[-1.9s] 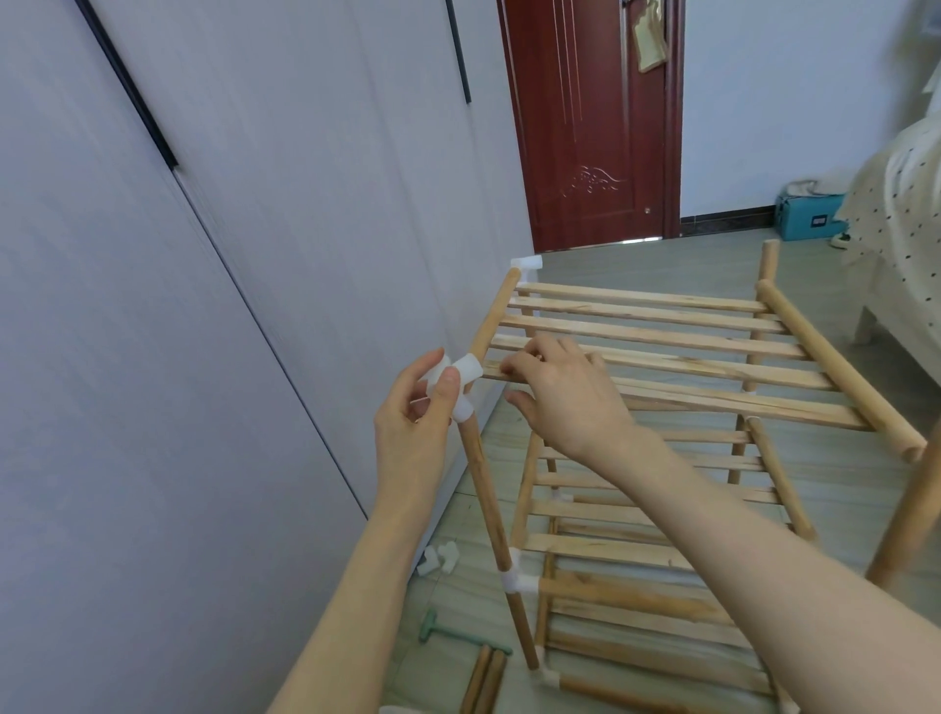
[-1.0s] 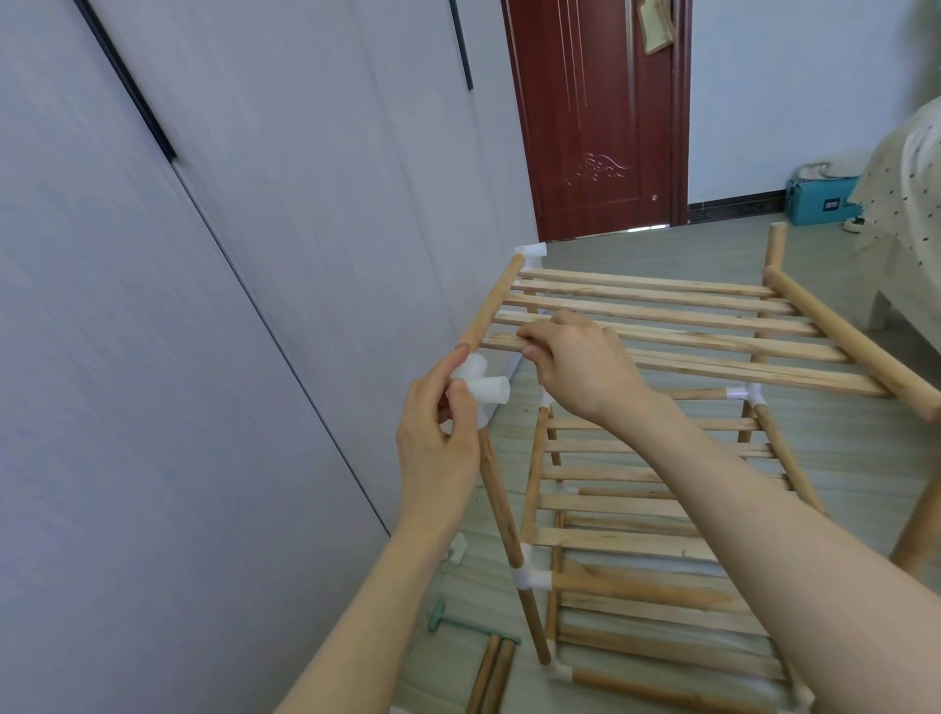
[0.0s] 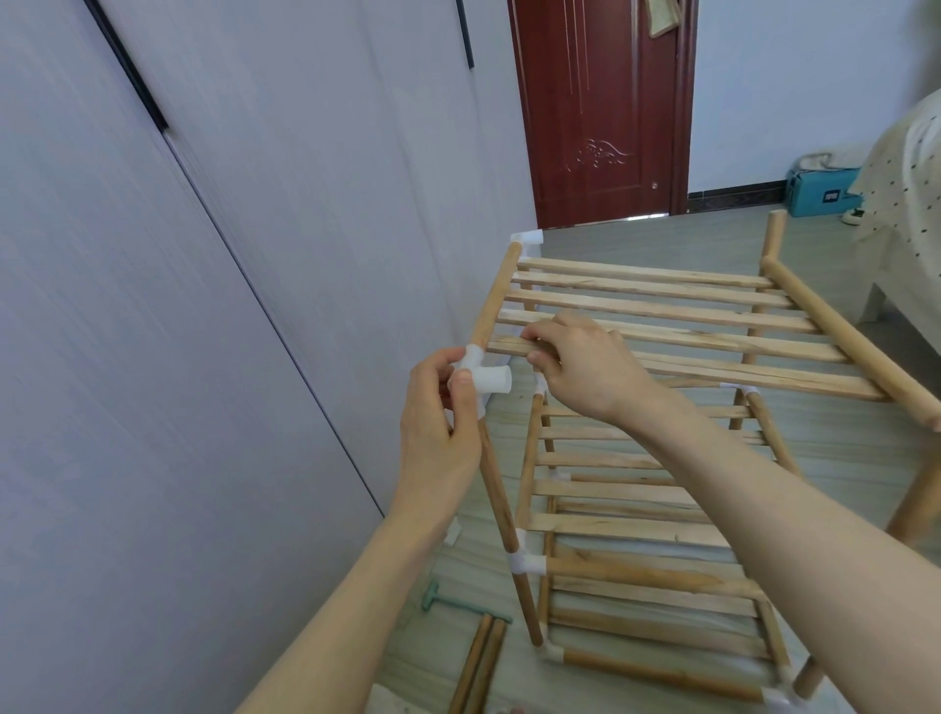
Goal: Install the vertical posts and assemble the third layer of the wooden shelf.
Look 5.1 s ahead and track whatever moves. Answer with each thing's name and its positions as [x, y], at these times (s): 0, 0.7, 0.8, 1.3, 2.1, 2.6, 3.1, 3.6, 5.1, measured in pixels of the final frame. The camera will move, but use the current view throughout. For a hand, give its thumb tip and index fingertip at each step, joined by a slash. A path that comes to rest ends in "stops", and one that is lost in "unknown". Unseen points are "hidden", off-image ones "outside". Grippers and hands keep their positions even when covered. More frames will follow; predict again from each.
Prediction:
wooden shelf frame: [640, 537] [636, 518] [637, 515] [633, 516] [646, 532] [680, 532] [745, 530] [732, 523] [699, 480]
slatted wooden shelf panel: [665, 324] [664, 323] [664, 323] [661, 321] [659, 322] [674, 314] [679, 325] [667, 325] [656, 288]
white plastic corner connector: [479, 377] [494, 379] [494, 384] [495, 392] [554, 423] [554, 423] outside outside [704, 376]
left hand: [464, 369]/[470, 351] [472, 305]/[503, 295] [466, 315]/[501, 300] [473, 335]/[485, 309] [523, 351]/[531, 346] [786, 402]/[767, 375] [932, 398]/[858, 379] [932, 393]/[853, 382] [636, 357]/[626, 307]
right hand: [531, 346]/[520, 333] [530, 311]/[538, 361] [527, 310]/[540, 372] [501, 331]/[490, 362] [566, 350]/[557, 364] [927, 301]/[903, 374] outside outside [746, 350]/[722, 345]

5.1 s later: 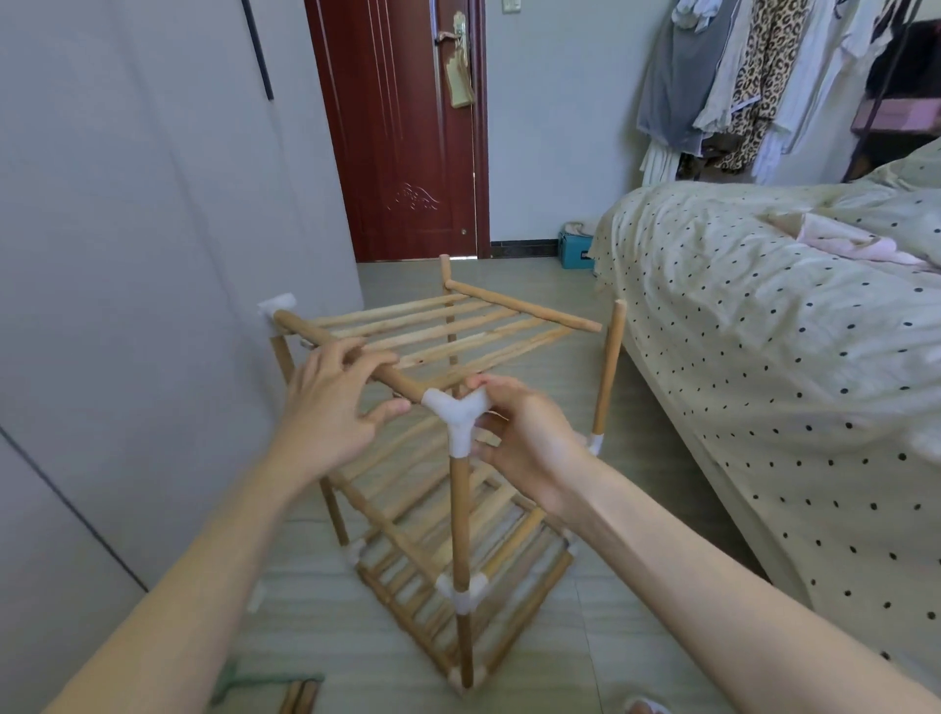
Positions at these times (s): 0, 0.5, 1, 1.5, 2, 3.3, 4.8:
wooden shelf frame: [456, 501] [441, 501] [411, 471] [413, 467] [405, 462] stops
slatted wooden shelf panel: [434, 333] [430, 332] [405, 327] stops
white plastic corner connector: [459, 411] [225, 362] [225, 362] [225, 362] [225, 362] [225, 362] [263, 381]
round wooden rod: outside outside outside outside outside [231, 492] [457, 416]
left hand: [406, 397]/[398, 353] [443, 437]/[413, 375] [257, 403]/[235, 362] [292, 474]/[242, 409] [284, 505]/[274, 454] [242, 476]/[231, 473] [235, 375]/[264, 396]
right hand: [482, 389]/[461, 387] [463, 435]/[453, 417] [474, 512]/[462, 480] [419, 545]/[396, 512] [395, 546]/[383, 494] [296, 495]/[294, 505] [425, 413]/[454, 427]

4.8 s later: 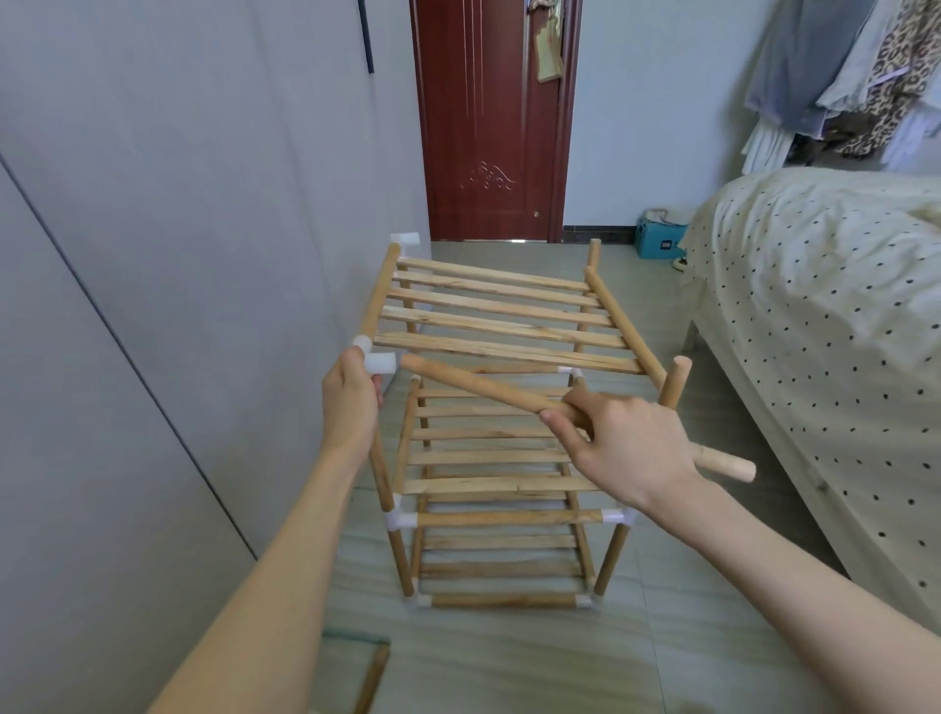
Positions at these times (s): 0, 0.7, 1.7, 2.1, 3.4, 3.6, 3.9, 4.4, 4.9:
white plastic corner connector: [372, 358] [371, 356] [367, 357] [358, 349] [352, 324] stops
round wooden rod: [573, 414] [561, 385] [530, 355] [518, 352] [508, 333] stops
white plastic corner connector: [325, 550] [325, 550] [325, 550] [325, 550] [325, 550] [330, 548] [337, 545] [351, 540] [368, 534]
left hand: [351, 350]/[376, 373] [351, 346]/[378, 365] [342, 343]/[369, 385] [338, 337]/[366, 350] [320, 582]/[323, 548] [322, 568]/[330, 523] [338, 577]/[350, 564] [336, 590]/[340, 580] [370, 526]/[370, 514]
right hand: [544, 409]/[568, 425] [539, 379]/[556, 390] [493, 350]/[511, 361] [478, 347]/[507, 361] [391, 501]/[382, 463] [388, 501]/[380, 461] [387, 503]/[380, 464] [388, 500]/[381, 463] [414, 501]/[411, 479]

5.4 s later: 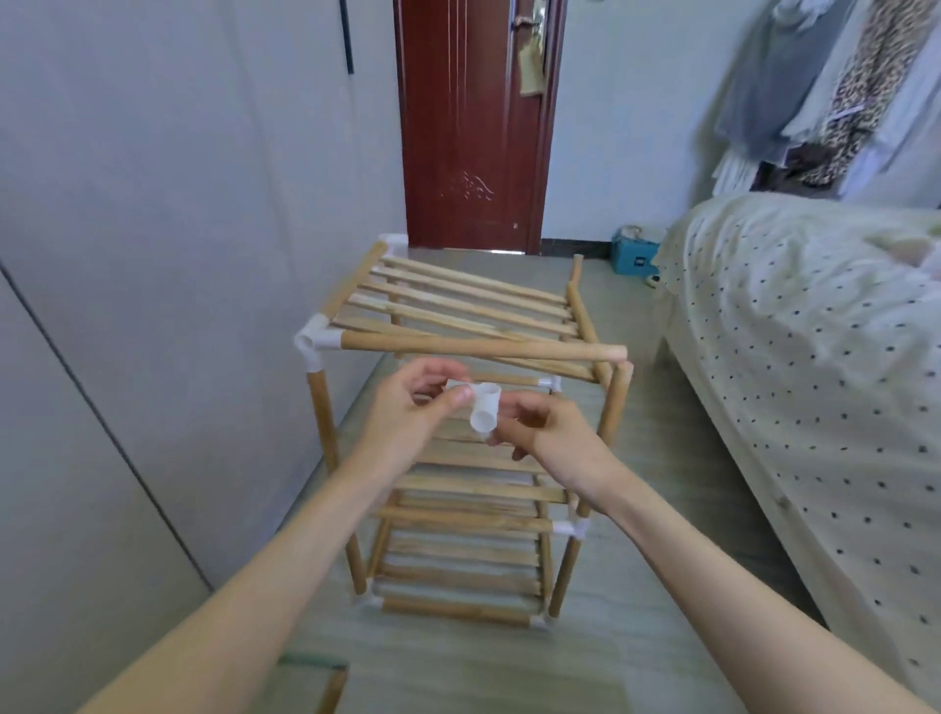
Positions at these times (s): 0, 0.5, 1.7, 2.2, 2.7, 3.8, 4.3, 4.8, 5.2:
wooden shelf frame: [470, 478] [470, 478] [470, 478] [470, 478] [470, 478] [476, 477] [474, 476] [502, 485] [499, 490]
round wooden rod: [482, 346] [472, 347] [451, 345] [450, 341] [439, 335] [426, 333] [428, 338] [385, 307] [379, 297]
white plastic corner connector: [479, 403] [684, 338] [619, 392] [615, 386] [593, 366] [580, 372] [573, 377] [428, 379] [375, 358]
left hand: [468, 391]/[466, 373] [562, 375]/[575, 323] [539, 366]/[553, 349] [534, 363]/[546, 349] [532, 354]/[548, 343] [523, 349]/[545, 339] [589, 363]/[559, 390] [417, 359]/[436, 341] [349, 329]/[387, 341]
right hand: [486, 423]/[473, 406] [666, 351]/[671, 367] [606, 403]/[613, 368] [603, 401]/[605, 365] [596, 377]/[611, 337] [571, 418]/[561, 423] [550, 442]/[548, 444] [578, 411]/[568, 438] [462, 372]/[456, 357]

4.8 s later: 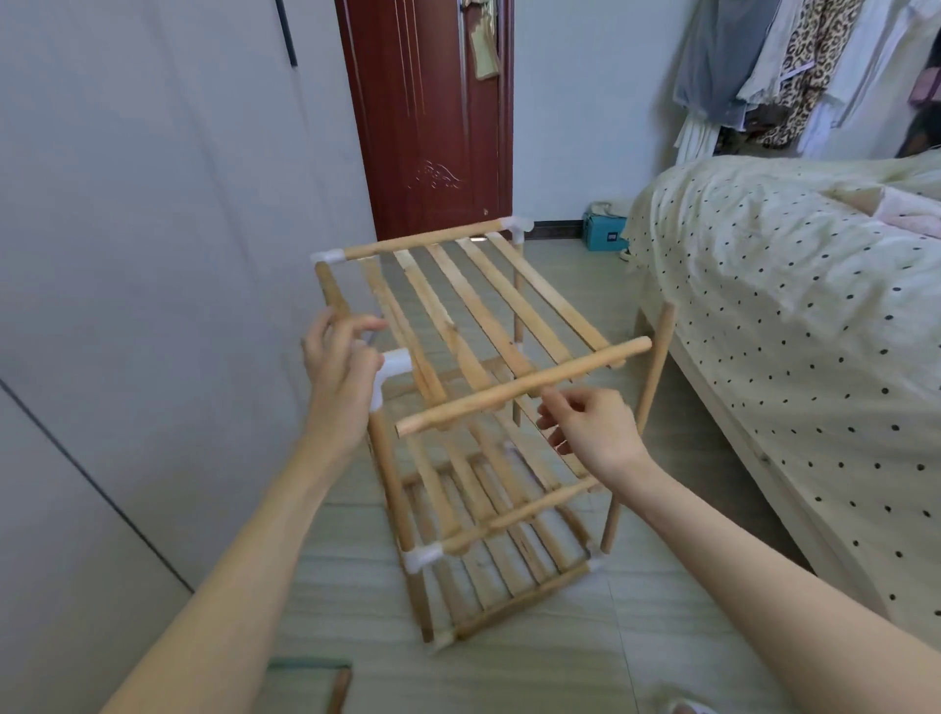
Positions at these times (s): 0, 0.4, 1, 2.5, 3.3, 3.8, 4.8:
wooden shelf frame: [485, 471] [475, 474] [441, 469] [458, 473] [469, 483] [482, 502] [499, 495]
slatted wooden shelf panel: [478, 317] [478, 317] [478, 317] [485, 295] [470, 298] [480, 304] [500, 301]
round wooden rod: [337, 302] [333, 293] [333, 293] [333, 293] [336, 316] [341, 335] [385, 344]
white plastic corner connector: [385, 369] [332, 354] [319, 359] [342, 363] [495, 436] stops
left hand: [373, 351]/[391, 331] [302, 327]/[344, 336] [302, 343]/[351, 347] [337, 343]/[363, 349] [371, 311]/[437, 369] [406, 339]/[446, 352] [441, 322]/[496, 342]
right hand: [544, 387]/[537, 415] [420, 359]/[414, 345] [322, 358]/[316, 351] [438, 362]/[434, 352] [486, 385]/[469, 367] [507, 404]/[483, 381] [622, 330]/[593, 336]

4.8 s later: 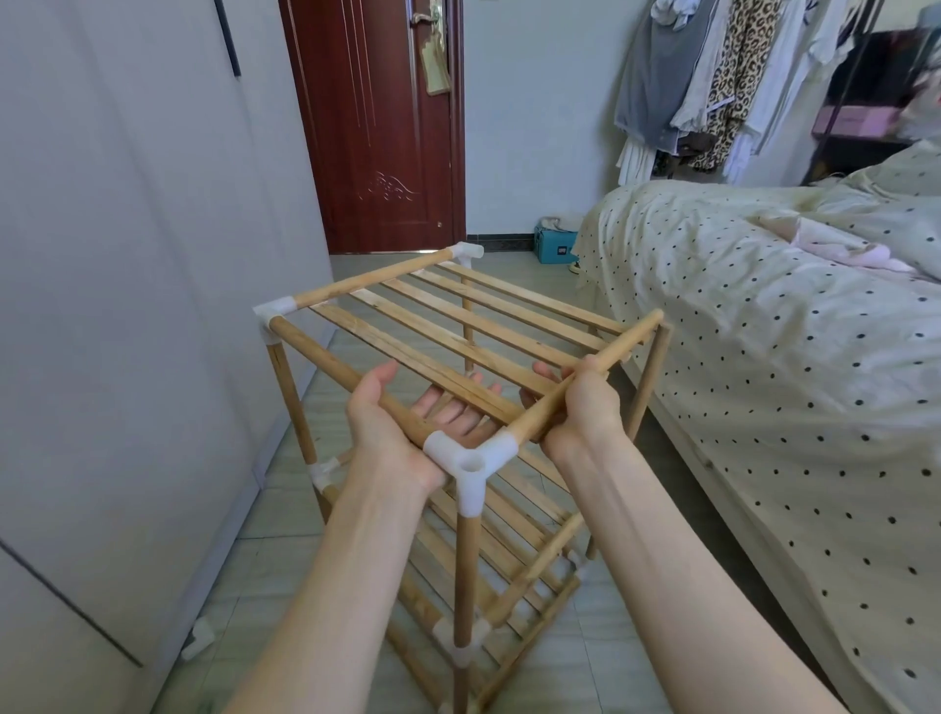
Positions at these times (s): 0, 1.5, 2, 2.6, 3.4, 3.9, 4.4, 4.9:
wooden shelf frame: [470, 530] [472, 547] [474, 549] [459, 545] [433, 506] [453, 498] [411, 491] [407, 476]
slatted wooden shelf panel: [463, 327] [474, 335] [479, 335] [473, 336] [443, 316] stops
round wooden rod: [348, 378] [353, 382] [347, 376] [324, 362] [291, 307] stops
left hand: [407, 355]/[462, 372] [429, 378]/[482, 392] [423, 381]/[473, 393] [340, 374]/[370, 397] [378, 395]/[363, 339] [449, 430]/[437, 352] [356, 425]/[308, 342] [225, 687]/[217, 637]
right hand: [584, 359]/[558, 365] [577, 373]/[564, 381] [569, 370]/[553, 380] [524, 377]/[502, 378] [473, 393]/[453, 396] [599, 395]/[597, 373] [450, 436]/[454, 412] [423, 584]/[441, 572]

